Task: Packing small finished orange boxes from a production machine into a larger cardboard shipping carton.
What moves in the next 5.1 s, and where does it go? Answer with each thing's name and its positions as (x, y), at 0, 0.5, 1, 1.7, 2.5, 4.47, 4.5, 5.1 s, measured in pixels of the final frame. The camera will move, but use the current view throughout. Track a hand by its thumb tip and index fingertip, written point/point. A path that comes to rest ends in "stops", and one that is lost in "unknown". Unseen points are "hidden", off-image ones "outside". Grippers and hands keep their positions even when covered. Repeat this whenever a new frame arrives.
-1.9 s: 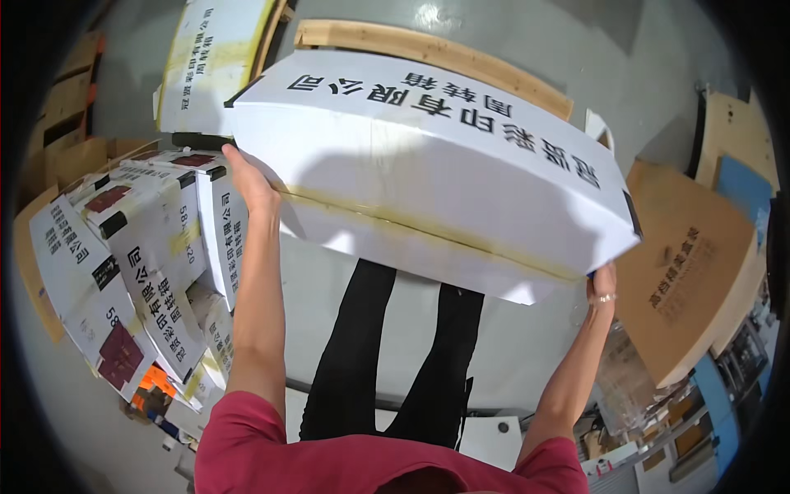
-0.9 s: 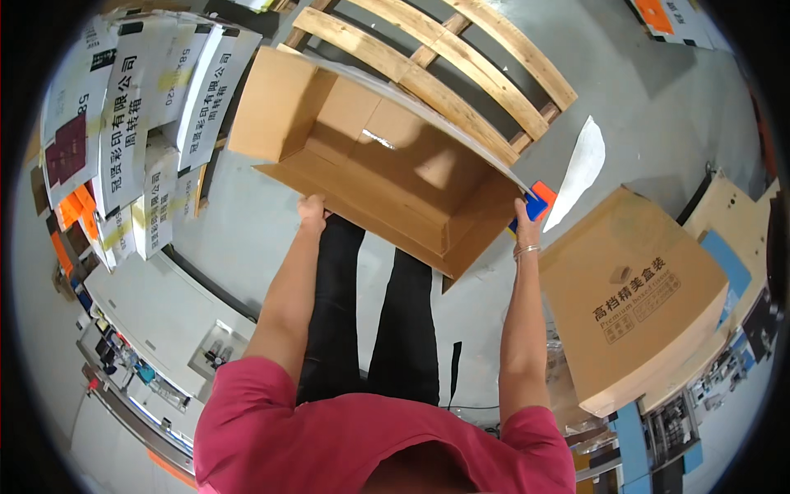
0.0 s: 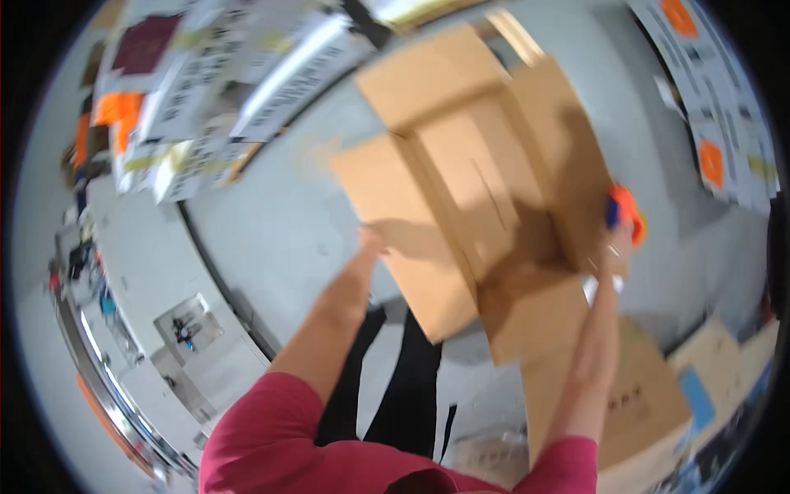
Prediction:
large white shipping carton with brown interior: (488, 198) (457, 188) stops
orange and blue tape dispenser: (623, 214) (527, 216) (154, 255) (118, 162) (102, 177) stops
left hand: (385, 252)/(375, 232) (347, 258)/(342, 253) (220, 313)/(224, 312) (195, 338)/(199, 336) (119, 376)/(114, 366) (93, 420)/(96, 420) (93, 420)/(96, 421) (84, 413)/(86, 410)
right hand: (605, 223)/(617, 222) (514, 230)/(525, 212) (175, 269)/(173, 238) (130, 154)/(130, 145) (115, 372)/(114, 377) (81, 392)/(85, 386) (81, 392)/(85, 387) (77, 395)/(80, 390)

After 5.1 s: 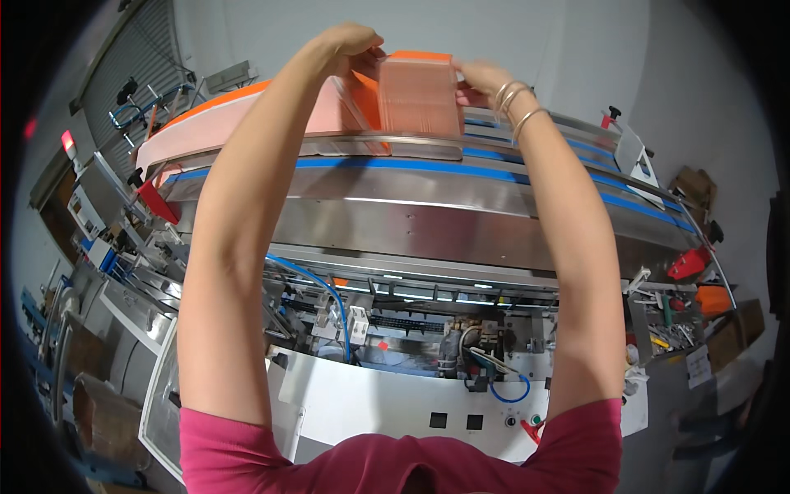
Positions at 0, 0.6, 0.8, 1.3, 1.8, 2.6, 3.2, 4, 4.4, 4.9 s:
stack of flat orange boxes: (420, 99) (444, 103) (453, 99) (512, 92) (586, 81) hidden hidden hidden hidden outside
left hand: (382, 46)/(387, 59) (415, 79)/(421, 81) (416, 90)/(413, 92) (471, 67)/(479, 91) (472, 51)/(490, 62) outside unknown
right hand: (451, 60)/(455, 82) (417, 55)/(448, 74) (428, 55)/(459, 74) (540, 74)/(532, 83) (680, 152)/(689, 131) unknown

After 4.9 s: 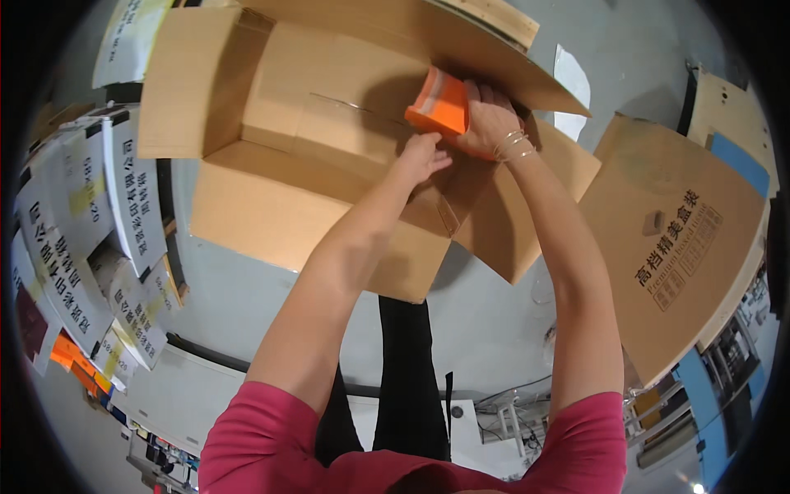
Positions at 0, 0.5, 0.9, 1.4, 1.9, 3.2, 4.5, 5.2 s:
stack of flat orange boxes: (444, 106) (442, 100) (455, 99) (470, 103) (462, 101) (438, 99) (442, 184) (439, 181)
left hand: (438, 137)/(434, 135) (426, 122)/(412, 102) (422, 123)/(411, 74) (441, 118)/(425, 61) (449, 126)/(462, 126) (419, 119)/(424, 120) (435, 179)/(419, 172) (437, 179)/(414, 169)
right hand: (460, 131)/(471, 81) (456, 128)/(459, 81) (470, 127)/(478, 79) (481, 148)/(506, 106) (468, 106)/(503, 91) (434, 121)/(472, 110) (450, 155)/(457, 144) (456, 152)/(469, 133)

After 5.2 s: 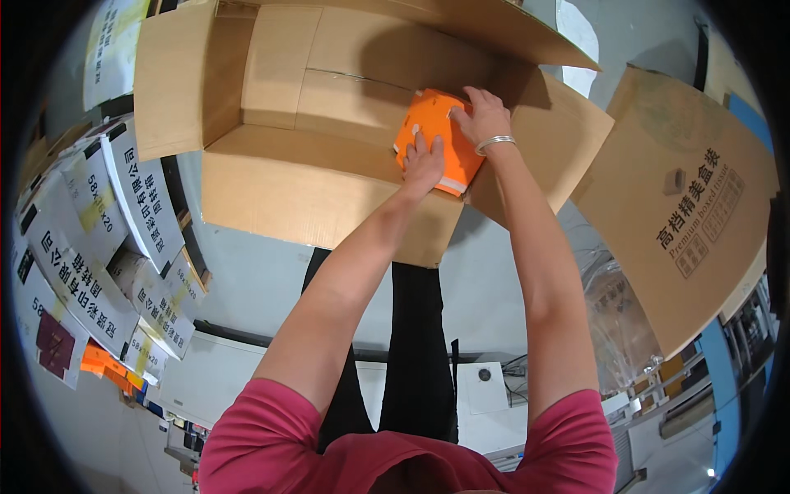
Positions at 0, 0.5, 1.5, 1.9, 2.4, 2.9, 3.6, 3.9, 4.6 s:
stack of flat orange boxes: (442, 141) (339, 336) stops
left hand: (440, 139)/(416, 131) (377, 172)/(378, 166) (326, 386)/(330, 384) (280, 446)/(282, 438) outside/(277, 491) outside outside outside outside
right hand: (456, 109)/(468, 89) (509, 187)/(525, 169) (240, 361)/(237, 344) (250, 436)/(247, 426) (245, 476)/(245, 472) outside outside outside outside

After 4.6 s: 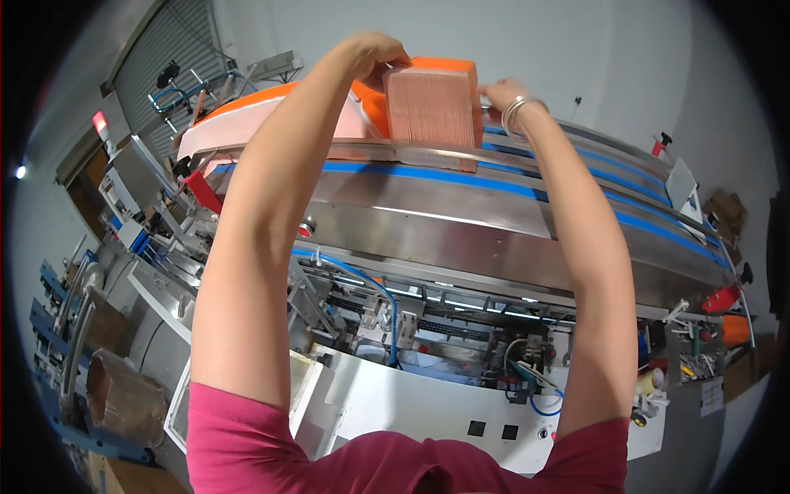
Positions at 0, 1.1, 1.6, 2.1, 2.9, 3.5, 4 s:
stack of flat orange boxes: (432, 109) (497, 102) (531, 87) (266, 186) outside outside hidden
left hand: (403, 60)/(400, 71) (459, 89)/(456, 101) (482, 74)/(488, 71) (154, 303)/(173, 257) unknown
right hand: (481, 80)/(482, 101) (494, 63)/(514, 84) (563, 109)/(557, 88) (423, 199)/(381, 136) outside outside unknown

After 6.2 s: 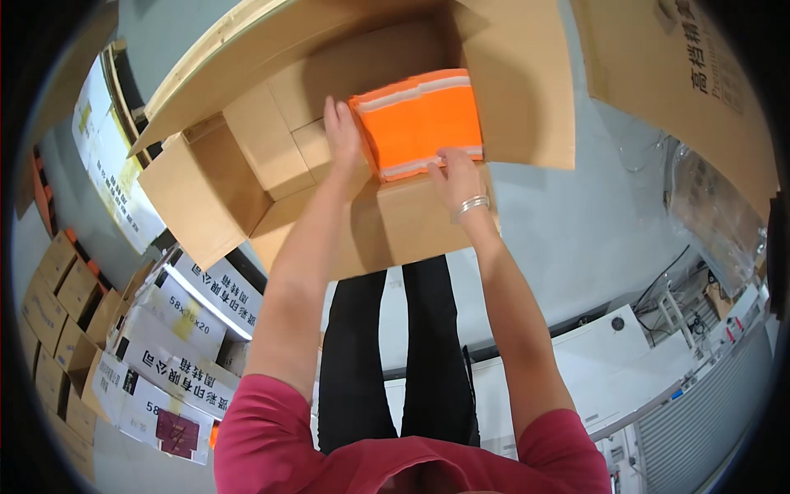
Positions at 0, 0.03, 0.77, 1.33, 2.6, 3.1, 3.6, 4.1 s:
stack of flat orange boxes: (395, 130) (395, 128) (389, 116) (394, 123) (388, 256) hidden hidden hidden
left hand: (341, 104)/(336, 102) (343, 102)/(338, 99) (412, 56)/(398, 55) (452, 54)/(433, 50) (441, 304)/(430, 289) (415, 455)/(417, 446) outside outside
right hand: (435, 166)/(444, 154) (437, 171)/(446, 160) (457, 286)/(464, 275) (452, 299)/(459, 290) (471, 483)/(478, 475) outside outside outside

